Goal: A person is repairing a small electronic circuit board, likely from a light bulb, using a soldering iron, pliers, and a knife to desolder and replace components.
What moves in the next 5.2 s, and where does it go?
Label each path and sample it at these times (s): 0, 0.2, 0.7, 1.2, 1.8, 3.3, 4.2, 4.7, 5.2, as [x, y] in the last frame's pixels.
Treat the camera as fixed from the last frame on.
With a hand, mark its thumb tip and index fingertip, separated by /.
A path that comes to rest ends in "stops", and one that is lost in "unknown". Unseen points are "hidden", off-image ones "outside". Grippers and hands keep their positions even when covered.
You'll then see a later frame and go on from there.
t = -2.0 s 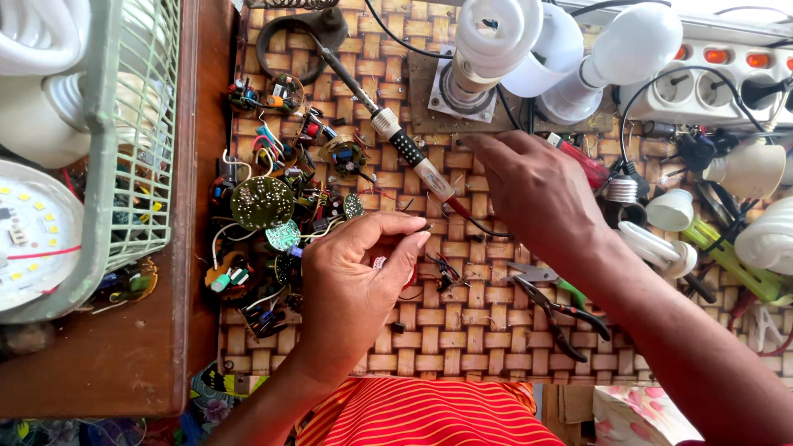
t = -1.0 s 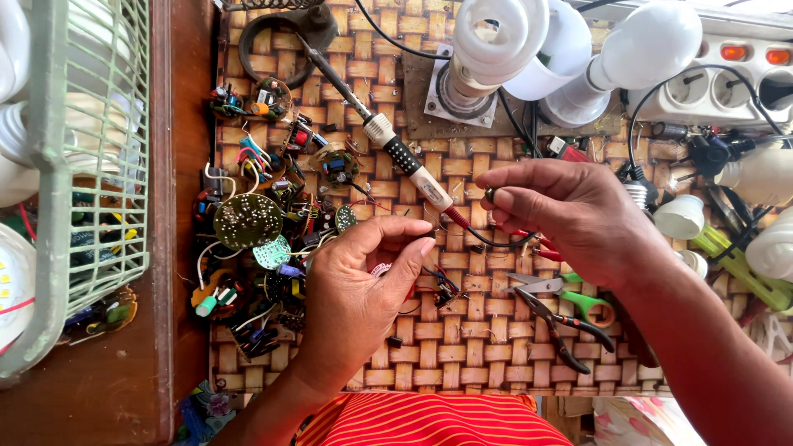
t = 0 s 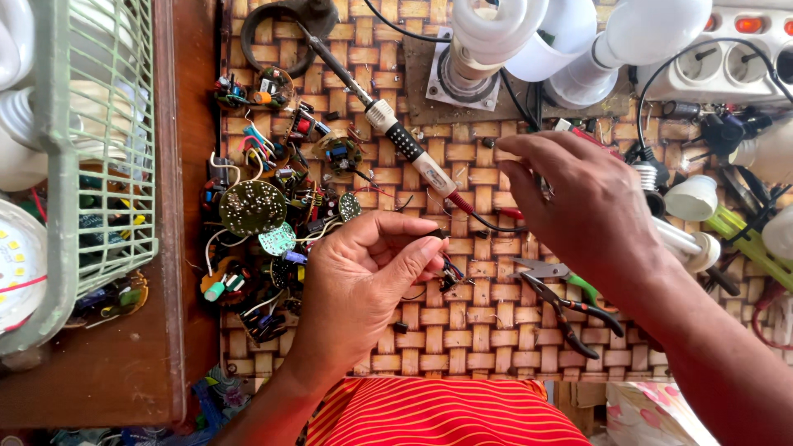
small black transistor: [439, 234] [444, 252] [404, 300] [372, 358] [358, 368] [363, 371] [364, 375] [363, 367] [368, 378]
black-handled needle-nose pliers: [563, 307] [563, 307] [555, 302] [576, 319] [448, 365] [421, 376] [415, 381] [413, 379] [431, 370]
left hand: [437, 244]/[437, 231] [441, 269]/[437, 252] [403, 314]/[401, 293] [368, 370]/[371, 344] [357, 382]/[364, 362] [362, 385]/[364, 366] [366, 387]/[363, 369] [363, 381]/[365, 367] [368, 391]/[365, 376]
right hand: [506, 166]/[501, 148] [560, 219]/[551, 213] [552, 307]/[570, 299] [588, 312]/[566, 307] [451, 371]/[454, 352] [418, 381]/[438, 391] [409, 393]/[426, 389] [407, 388]/[426, 393] [425, 377]/[432, 376]

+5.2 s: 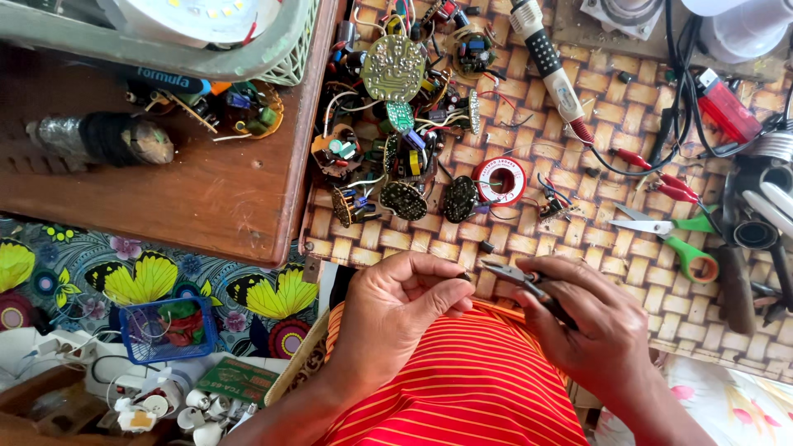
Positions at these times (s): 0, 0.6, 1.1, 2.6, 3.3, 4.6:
small black transistor: [466, 276] [472, 282] [474, 276] [555, 289] [564, 280] hidden
black-handled needle-nose pliers: [530, 284] [519, 292] [568, 280] [590, 253] stops
knife with dark wooden handle: [731, 258] [731, 258] [731, 258] outside [753, 282] [590, 302]
left hand: [467, 288]/[461, 276] [468, 290]/[465, 280] [471, 287]/[469, 278] [554, 300]/[556, 283] [567, 293]/[568, 268] [543, 306]/[546, 281]
right hand: [525, 288]/[530, 291] [510, 302]/[526, 301] [556, 283]/[565, 296] [712, 264]/[738, 264] [720, 289]/[734, 265] [561, 305]/[562, 263]

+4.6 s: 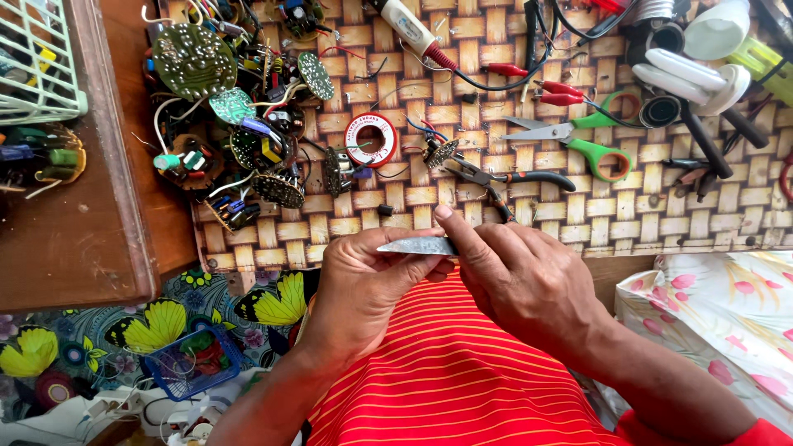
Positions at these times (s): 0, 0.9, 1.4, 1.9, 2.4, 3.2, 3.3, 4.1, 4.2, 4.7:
small black transistor: hidden hidden hidden hidden hidden [415, 158] [411, 144] [382, 21] [380, 11] outside
knife with dark wooden handle: [446, 247] [438, 253] [437, 255] [433, 262] [432, 260] [413, 151] [403, 132] outside outside outside
left hand: [439, 258]/[440, 231] [431, 259]/[430, 232] [431, 264]/[428, 240] [429, 269]/[428, 242] [428, 264]/[429, 237] [415, 182]/[409, 149] [417, 161]/[419, 142] [384, 25]/[385, 7] [385, 21]/outside [386, 0]/outside
right hand: [459, 250]/[443, 209] [455, 258]/[432, 212] [450, 253]/[432, 216] [454, 253]/[429, 217] [455, 261]/[429, 216] [461, 174]/[419, 133] [446, 158]/[406, 111] [419, 44]/outside [418, 39]/outside [420, 20]/outside

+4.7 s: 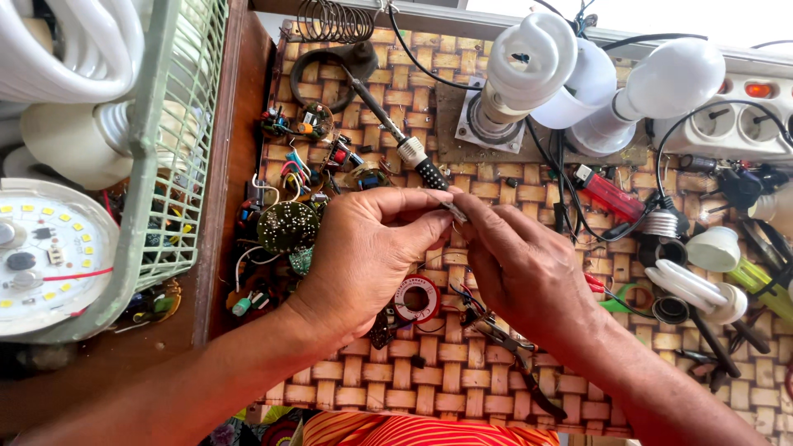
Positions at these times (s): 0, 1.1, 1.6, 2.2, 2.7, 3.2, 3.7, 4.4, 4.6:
small black transistor: [447, 209] [456, 215] [458, 215] [463, 226] [468, 228] [467, 225] [466, 224] [467, 228] [458, 215]
knife with dark wooden handle: [460, 216] [464, 219] [467, 220] [470, 227] [475, 226] [479, 224] [470, 215] [470, 206] [476, 222]
left hand: [454, 216]/[460, 193] [466, 222]/[472, 203] [466, 222]/[471, 206] [466, 229]/[474, 211] [467, 224]/[463, 212] [465, 219]/[465, 207] [467, 232]/[482, 211] [465, 229]/[473, 217] [464, 219]/[469, 199]
right hand: [479, 233]/[460, 192] [478, 235]/[458, 195] [479, 235]/[462, 197] [486, 238]/[467, 204] [489, 237]/[472, 201] [492, 233]/[477, 198] [487, 232]/[478, 186] [493, 230]/[476, 185] [497, 231]/[482, 192]

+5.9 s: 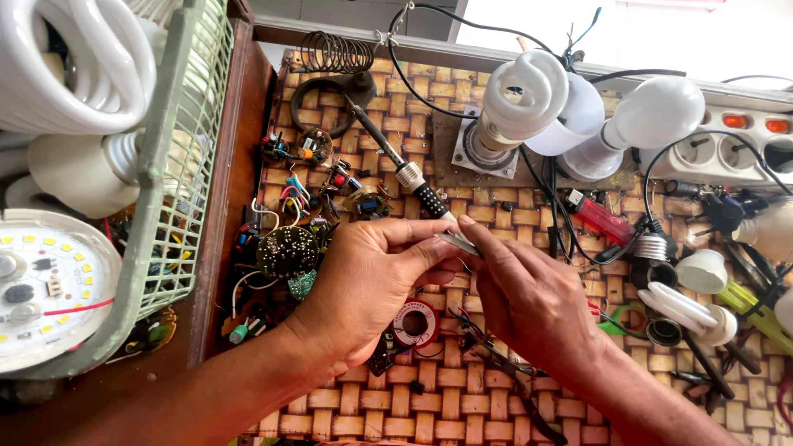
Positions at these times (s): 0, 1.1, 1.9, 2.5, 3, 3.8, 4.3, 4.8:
small black transistor: [455, 243] [454, 243] [454, 249] [456, 258] [462, 258] [455, 267] [455, 262] [454, 249]
left hand: [457, 244]/[465, 224] [460, 247]/[461, 224] [459, 252]/[451, 239] [457, 257]/[448, 236] [464, 268]/[462, 242] [458, 268]/[468, 246] [459, 267]/[463, 235] [458, 256]/[461, 227]
right hand: [486, 260]/[471, 224] [482, 261]/[471, 216] [478, 263]/[460, 217] [475, 268]/[458, 225] [489, 258]/[469, 218] [483, 260]/[464, 220] [475, 274]/[462, 226] [482, 264]/[464, 221]

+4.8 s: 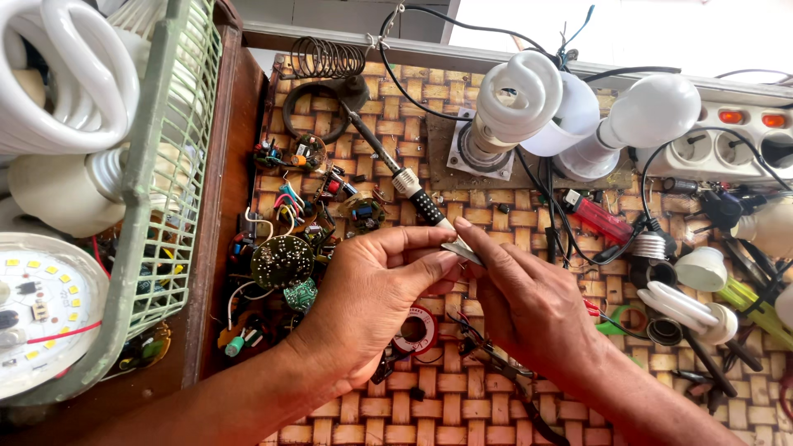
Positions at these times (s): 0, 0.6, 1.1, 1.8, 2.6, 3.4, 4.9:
small black transistor: [455, 254] [452, 253] [471, 278] [459, 265] [466, 272] [458, 264] hidden
knife with dark wooden handle: [471, 255] [468, 256] [472, 251] [469, 260] [475, 247] [469, 265] [530, 236]
left hand: [459, 261]/[461, 231] [453, 258]/[460, 240] [465, 279]/[481, 268] [455, 269]/[468, 256] [465, 275]/[477, 265] [460, 267]/[470, 262] [508, 422]/[509, 361]
right hand: [483, 268]/[465, 225] [481, 271]/[460, 225] [478, 267]/[461, 226] [476, 282]/[454, 237] [490, 274]/[461, 233] [476, 277]/[454, 237] [511, 257]/[524, 260]

